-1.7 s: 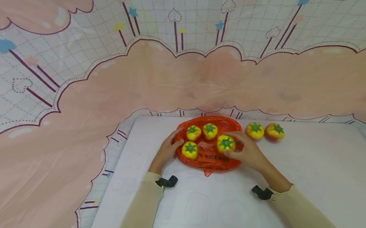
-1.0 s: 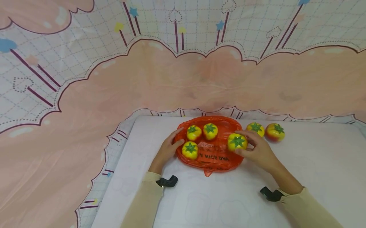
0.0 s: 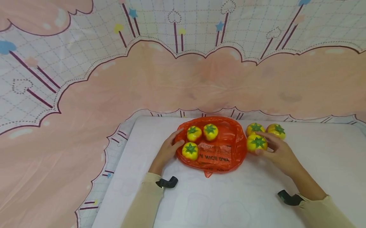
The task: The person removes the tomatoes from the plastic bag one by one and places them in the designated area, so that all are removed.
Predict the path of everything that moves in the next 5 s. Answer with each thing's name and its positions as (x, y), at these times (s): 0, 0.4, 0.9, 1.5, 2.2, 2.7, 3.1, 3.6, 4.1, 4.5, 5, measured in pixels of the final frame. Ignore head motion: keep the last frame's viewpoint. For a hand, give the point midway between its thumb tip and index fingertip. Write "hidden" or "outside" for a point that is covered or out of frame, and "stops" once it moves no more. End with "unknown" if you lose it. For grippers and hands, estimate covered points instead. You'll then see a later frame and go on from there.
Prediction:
yellow-red tomato: (257, 144) (266, 144) (276, 142) (290, 140) (297, 138) (298, 137) (297, 136) (295, 136) (293, 137) stops
right hand: (252, 141) (261, 140) (272, 138) (288, 136) (294, 133) (295, 132) (294, 130) (291, 131) (288, 132) stops

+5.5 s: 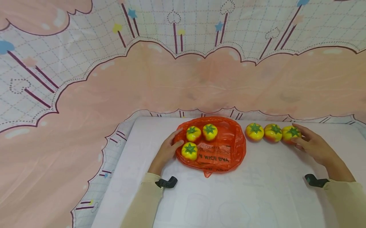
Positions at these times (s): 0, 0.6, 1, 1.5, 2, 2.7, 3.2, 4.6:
right hand: (287, 130) (290, 129) (295, 122) (273, 126) (250, 131) (232, 135) (219, 135) (208, 132)

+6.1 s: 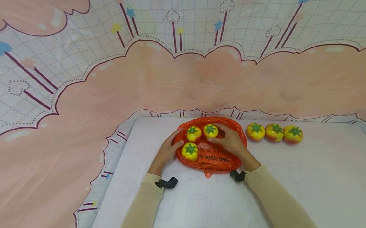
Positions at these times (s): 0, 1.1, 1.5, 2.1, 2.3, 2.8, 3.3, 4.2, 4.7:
yellow-red tomato: (210, 132) (215, 129) (221, 129) (230, 131) (235, 131) (247, 128) (255, 128) (268, 137) (269, 142)
right hand: (207, 131) (211, 129) (217, 129) (229, 129) (233, 130) (245, 127) (253, 127) (267, 136) (268, 141)

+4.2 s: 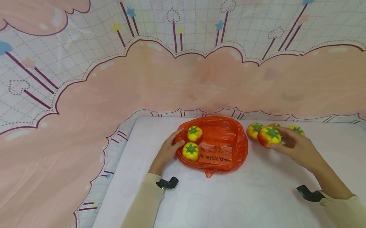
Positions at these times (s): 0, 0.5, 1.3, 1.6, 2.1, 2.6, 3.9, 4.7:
yellow-red tomato: (269, 137) (270, 142) (265, 149) (264, 150) stops
right hand: (268, 136) (269, 142) (263, 149) (262, 150) (262, 151) (262, 150) (253, 141) (231, 140)

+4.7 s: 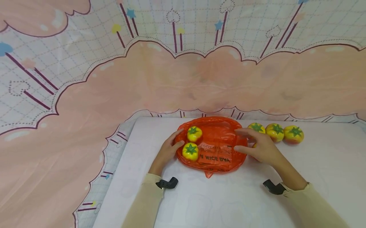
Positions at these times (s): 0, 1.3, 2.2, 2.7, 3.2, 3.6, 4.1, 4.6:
yellow-red tomato: (190, 151) (190, 151) (190, 151) (190, 151) (191, 151) (193, 152) (202, 148) (208, 146)
right hand: (231, 140) (202, 145) (188, 150) (186, 150) (187, 150) (189, 151) (198, 149) (204, 145)

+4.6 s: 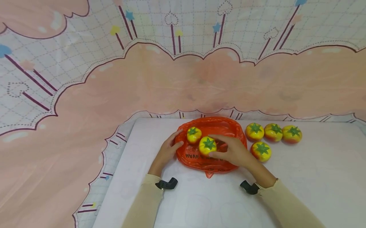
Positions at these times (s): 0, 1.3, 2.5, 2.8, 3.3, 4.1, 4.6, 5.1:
yellow-red tomato: (208, 146) (231, 141) (265, 139) (273, 140) (280, 142) (281, 149) stops
right hand: (204, 146) (229, 141) (265, 137) (273, 139) (279, 140) (280, 147) stops

